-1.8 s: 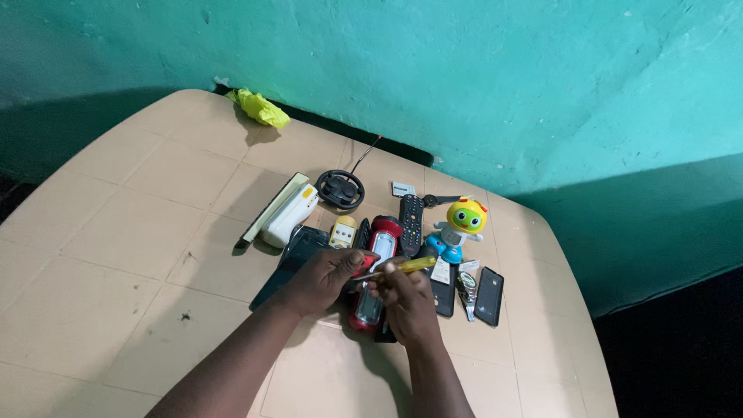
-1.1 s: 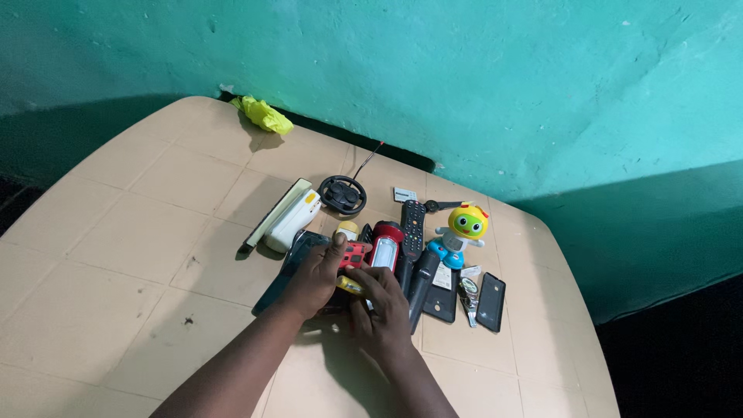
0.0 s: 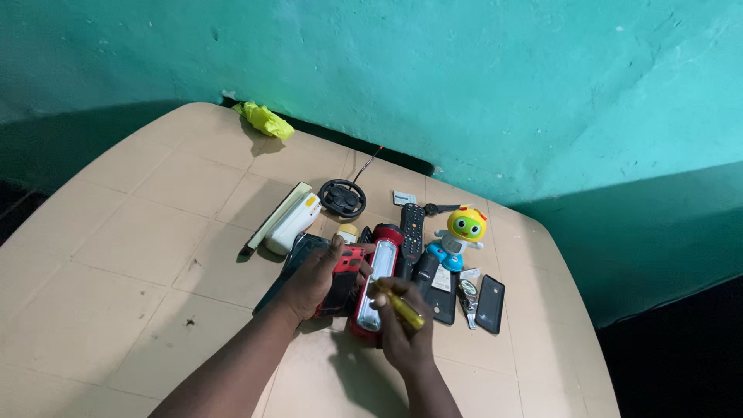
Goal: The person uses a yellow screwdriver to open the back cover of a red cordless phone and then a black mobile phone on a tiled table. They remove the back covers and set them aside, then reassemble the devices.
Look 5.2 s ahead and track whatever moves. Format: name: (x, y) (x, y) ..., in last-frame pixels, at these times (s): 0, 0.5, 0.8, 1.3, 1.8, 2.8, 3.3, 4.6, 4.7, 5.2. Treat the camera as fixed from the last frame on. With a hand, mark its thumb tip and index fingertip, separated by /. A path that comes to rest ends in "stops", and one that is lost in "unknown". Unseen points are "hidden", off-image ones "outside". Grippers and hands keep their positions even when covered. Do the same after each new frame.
red mobile phone: (344, 279) (350, 277) (359, 279) (339, 281) (343, 274) (342, 285) (339, 283) (306, 251) (304, 251) (294, 243)
yellow screwdriver: (394, 301) (383, 297) (393, 283) (392, 293) (378, 288) (406, 282) (414, 283) (460, 289) (429, 292) (406, 281)
black phone battery: (340, 291) (340, 290) (339, 289) (339, 288) (343, 283) (380, 273) (387, 273) (439, 329) (440, 329) (448, 329)
red flashlight: (377, 283) (377, 283) (377, 283) (377, 283) (377, 283) (377, 283) (377, 283) (377, 283) (377, 283) (396, 252)
long black Samsung remote: (403, 269) (403, 269) (403, 269) (403, 269) (403, 269) (403, 269) (403, 269) (403, 269) (404, 312) (416, 267)
left hand: (337, 236)/(371, 247) (348, 252)/(374, 259) (355, 261)/(377, 272) (326, 230)/(363, 246) (328, 233)/(360, 247) (363, 267)/(369, 251) (356, 258)/(362, 248) (259, 209)/(308, 213) (254, 207)/(303, 210) (243, 202)/(294, 203)
right hand: (382, 299)/(382, 286) (366, 298)/(366, 285) (373, 283)/(366, 295) (380, 289)/(377, 272) (356, 302)/(362, 270) (395, 279)/(404, 265) (401, 278)/(410, 264) (452, 296)/(455, 282) (422, 304)/(424, 285) (378, 297)/(403, 262)

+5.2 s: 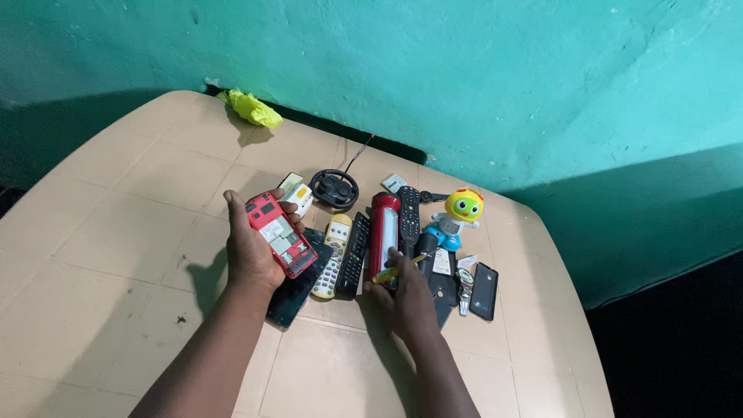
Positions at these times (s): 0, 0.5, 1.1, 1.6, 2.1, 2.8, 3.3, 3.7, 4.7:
red mobile phone: (281, 235) (253, 227) (279, 238) (286, 240) (292, 246) (291, 243) (284, 241) (268, 238) (320, 270)
yellow screwdriver: (396, 269) (336, 291) (342, 279) (340, 283) (373, 266) (383, 266) (437, 272) (413, 271) (399, 282)
red flashlight: (384, 240) (377, 242) (377, 242) (377, 242) (361, 239) stops
cream and yellow remote: (332, 257) (332, 250) (328, 254) (320, 221) stops
slim black remote: (353, 255) (355, 244) (352, 238) (348, 243) (338, 254) stops
long black Samsung remote: (405, 255) (401, 287) (401, 287) (401, 287) (402, 287) (401, 282) (402, 287) (377, 289) (383, 270)
black remote with colored buttons: (409, 214) (408, 213) (408, 213) (408, 213) (408, 213) (408, 213) (408, 213) (393, 212) (397, 212)
rounded black remote: (425, 251) (422, 271) (422, 271) (422, 271) (422, 271) (422, 271) (424, 257) (395, 253) (415, 256)
large black smartphone: (295, 288) (295, 288) (222, 285) (235, 288) stops
white device with orange label: (298, 200) (298, 200) (288, 200) (295, 198) (287, 203) (285, 204) (285, 204) (285, 204) (275, 212)
long flat cream device: (288, 185) (288, 185) (254, 203) stops
left hand: (225, 193)/(279, 193) (184, 195)/(246, 186) (223, 195)/(279, 196) (232, 199)/(285, 200) (245, 200)/(295, 205) (244, 200)/(295, 203) (230, 199)/(285, 200) (213, 199)/(267, 197) (306, 215)/(332, 235)
right hand: (368, 287)/(393, 251) (307, 323)/(331, 266) (305, 298)/(338, 249) (321, 304)/(335, 263) (341, 286)/(375, 243) (351, 287)/(373, 259) (417, 277)/(436, 263) (394, 281)/(405, 264) (369, 301)/(395, 284)

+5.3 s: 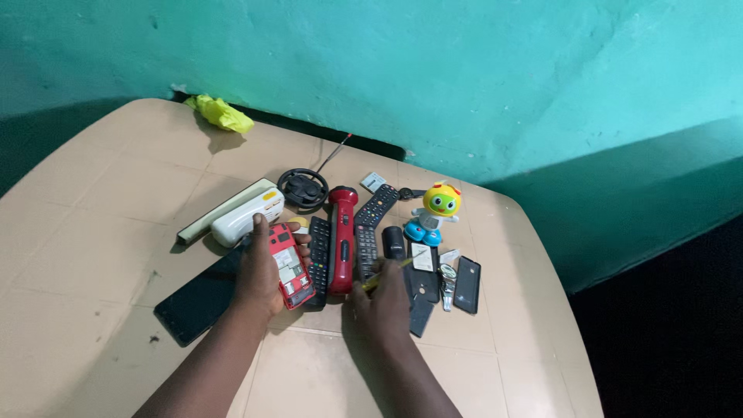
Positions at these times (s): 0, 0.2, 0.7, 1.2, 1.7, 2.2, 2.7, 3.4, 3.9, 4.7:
red mobile phone: (289, 266) (290, 267) (295, 268) (303, 273) (307, 276) (307, 279) (306, 279) (306, 277) (308, 278) (311, 274)
yellow screwdriver: (388, 272) (402, 269) (448, 255) (461, 254) (357, 263) (370, 282) (381, 278) (390, 282) (377, 282) (360, 285)
white phone battery: (423, 258) (423, 258) (420, 255) (426, 245) (338, 282) (342, 274) (356, 271) (334, 278) (340, 289) (317, 283)
slim black remote: (317, 262) (317, 262) (317, 262) (312, 225) stops
long black Samsung remote: (367, 258) (348, 258) (348, 258) (348, 258) (348, 258) (348, 258) (348, 258) (336, 277) stops
rounded black remote: (394, 248) (380, 259) stops
left hand: (255, 216)/(295, 228) (255, 216)/(296, 227) (258, 218)/(302, 228) (275, 221)/(316, 237) (279, 225)/(323, 238) stops
right hand: (359, 285)/(375, 271) (372, 271)/(399, 254) (413, 268)/(428, 254) (425, 256)/(435, 251) (344, 289)/(343, 272) (350, 284)/(359, 249) (369, 270)/(366, 256) (353, 292)/(358, 287) (355, 280)/(360, 265) (328, 303)/(331, 278)

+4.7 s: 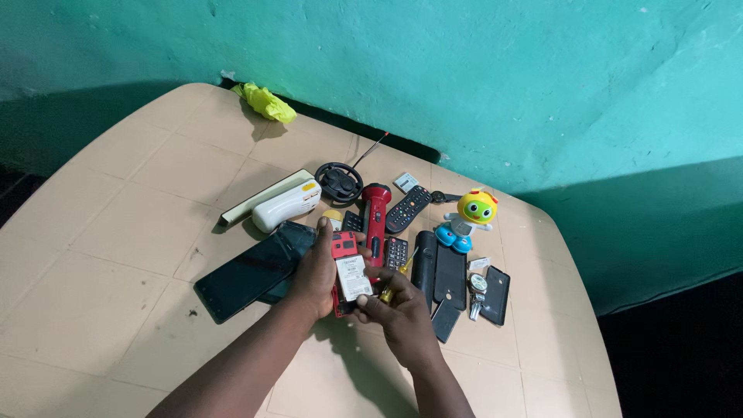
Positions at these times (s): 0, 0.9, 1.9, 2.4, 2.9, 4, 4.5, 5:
red mobile phone: (347, 267) (345, 274) (339, 266) (340, 266) (341, 266) (340, 265) (337, 263) (327, 259)
yellow screwdriver: (395, 283) (439, 270) (407, 285) (393, 304) (390, 303) (389, 308) (387, 305) (375, 301)
white phone battery: (354, 278) (395, 263) (453, 279) stops
left hand: (320, 220)/(361, 237) (323, 222)/(360, 240) (311, 213)/(354, 225) (314, 215)/(354, 225) (313, 214)/(353, 225) (311, 215)/(352, 227) (305, 215)/(347, 226) (284, 213)/(333, 217)
right hand: (363, 298)/(366, 273) (405, 277)/(410, 262) (412, 288)/(404, 274) (387, 298)/(391, 300) (378, 298)/(383, 296) (380, 303)/(384, 306) (377, 298)/(380, 301) (363, 301)/(370, 298)

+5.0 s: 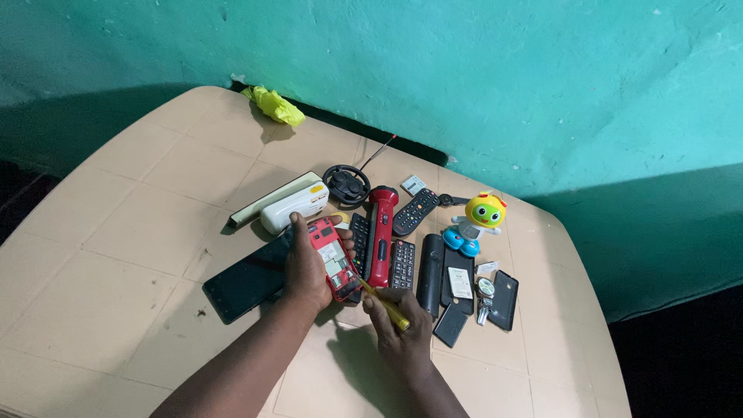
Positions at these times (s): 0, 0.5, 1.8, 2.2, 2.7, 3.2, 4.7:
yellow screwdriver: (382, 302) (385, 302) (395, 303) (397, 298) (411, 300) (387, 316) (398, 296)
left hand: (292, 214)/(341, 218) (305, 214)/(347, 221) (306, 216)/(351, 222) (315, 217)/(355, 225) (319, 218)/(357, 226) (315, 217)/(354, 223) (312, 214)/(356, 224)
right hand: (370, 302)/(377, 299) (373, 297)/(381, 297) (388, 296)/(393, 296) (392, 288)/(390, 296) (413, 286)/(406, 300) (377, 303)/(382, 309) (403, 280)/(395, 299)

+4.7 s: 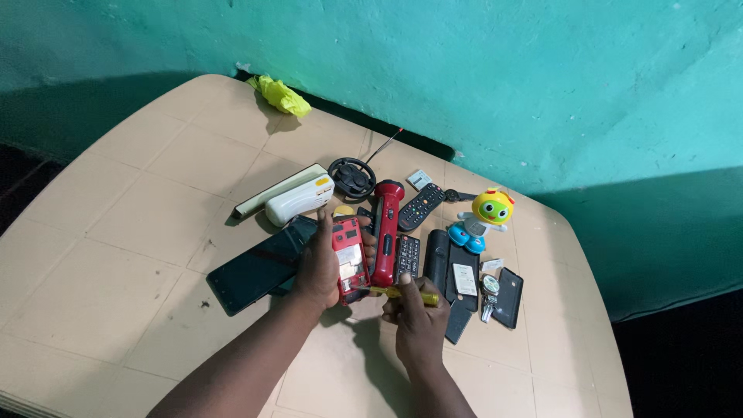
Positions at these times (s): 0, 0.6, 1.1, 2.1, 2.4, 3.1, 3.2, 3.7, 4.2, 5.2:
right hand: (408, 277)/(400, 296) (419, 274)/(407, 288) (402, 286)/(397, 289) (394, 292)/(393, 296) stops

